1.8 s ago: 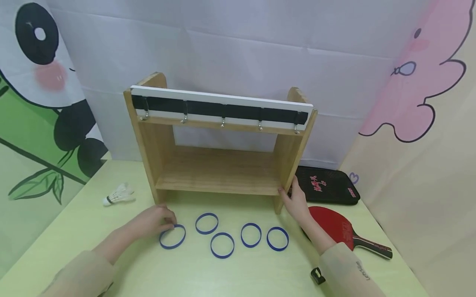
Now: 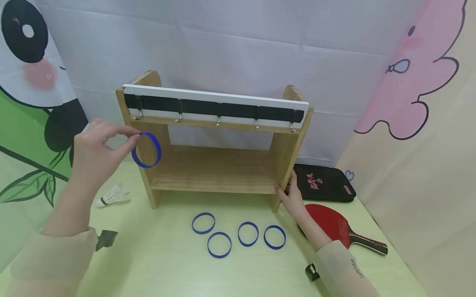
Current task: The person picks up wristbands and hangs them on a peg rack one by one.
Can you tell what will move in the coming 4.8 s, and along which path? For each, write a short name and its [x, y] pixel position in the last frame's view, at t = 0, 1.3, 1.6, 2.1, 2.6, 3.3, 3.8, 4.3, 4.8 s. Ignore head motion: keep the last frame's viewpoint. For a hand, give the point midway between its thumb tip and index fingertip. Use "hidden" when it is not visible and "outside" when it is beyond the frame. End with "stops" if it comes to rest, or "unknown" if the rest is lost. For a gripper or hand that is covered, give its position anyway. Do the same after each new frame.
blue wristband: [147, 150] [142, 132] stops
blue wristband: [203, 223] [203, 223] [203, 223] [203, 223] [203, 223] [203, 223] [203, 222] [200, 221] [196, 214]
left hand: [132, 136] [124, 119] [143, 137] [180, 177] [194, 212] [194, 234] [195, 233] [197, 224] [195, 210]

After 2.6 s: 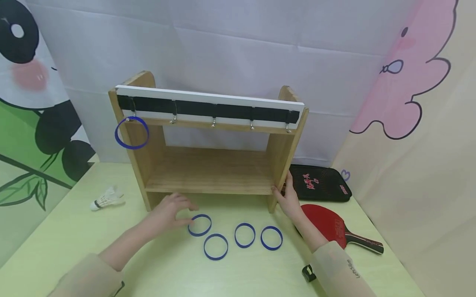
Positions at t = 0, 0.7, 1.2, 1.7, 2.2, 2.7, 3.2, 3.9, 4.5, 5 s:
blue wristband: [199, 225] [199, 225] [199, 224] [196, 223] [192, 216] [189, 198] [183, 166] [173, 132] stops
left hand: [190, 214] [190, 236] [191, 235] [193, 226] [191, 212] [186, 190] [176, 155] [166, 117] [164, 119] [164, 123]

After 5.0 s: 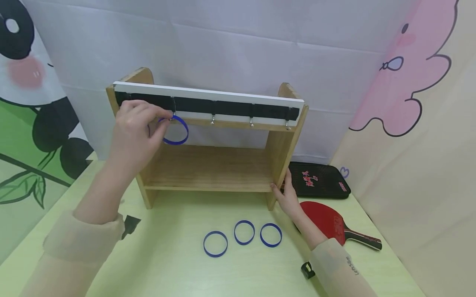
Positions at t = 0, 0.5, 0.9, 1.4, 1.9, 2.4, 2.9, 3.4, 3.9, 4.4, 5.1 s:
blue wristband: [216, 244] [216, 244] [216, 244] [216, 244] [216, 244] [216, 245] [214, 246] [213, 236] [213, 220] [215, 197] [214, 142]
left hand: [163, 120] [176, 140] [194, 170] [213, 206] [215, 229] [213, 233] [213, 232] [211, 224] [210, 210] [209, 188] [193, 136]

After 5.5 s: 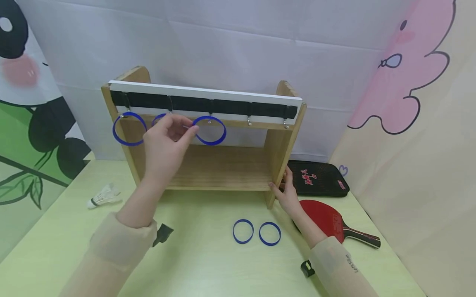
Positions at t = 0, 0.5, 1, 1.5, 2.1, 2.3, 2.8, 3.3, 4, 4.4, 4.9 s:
left hand: [188, 126] [193, 130] [193, 136] [211, 163] [228, 200] [230, 211] [231, 226] [230, 232] [229, 234] [231, 233] [230, 227]

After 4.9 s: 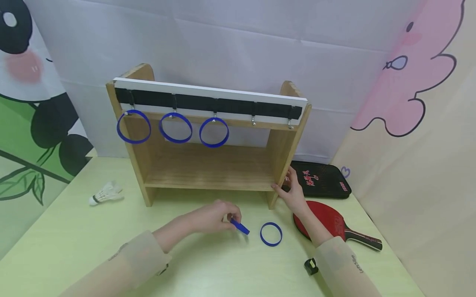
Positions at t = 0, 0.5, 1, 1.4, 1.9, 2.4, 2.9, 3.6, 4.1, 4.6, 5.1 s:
blue wristband: [239, 226] [238, 215] [241, 195] [247, 170] [248, 137] [247, 132] [247, 134] [252, 135] stops
left hand: [231, 227] [232, 212] [233, 189] [233, 162] [229, 137] [229, 134] [228, 140] [228, 166] [242, 196] [255, 228] [256, 240]

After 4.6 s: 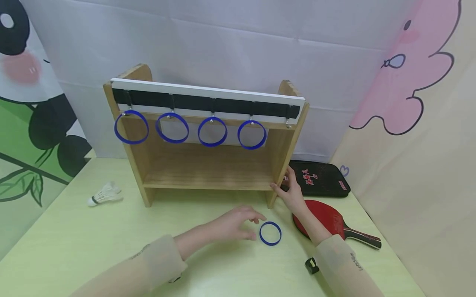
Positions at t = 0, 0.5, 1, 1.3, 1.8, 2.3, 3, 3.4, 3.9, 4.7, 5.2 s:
blue wristband: [270, 233] [270, 233] [271, 234] [269, 233] [262, 233] [260, 230] [258, 213] [267, 195] [280, 165] [283, 134] [284, 137]
left hand: [254, 227] [256, 240] [255, 241] [253, 236] [249, 232] [252, 228] [252, 208] [257, 189] [264, 160] [267, 137] [267, 140]

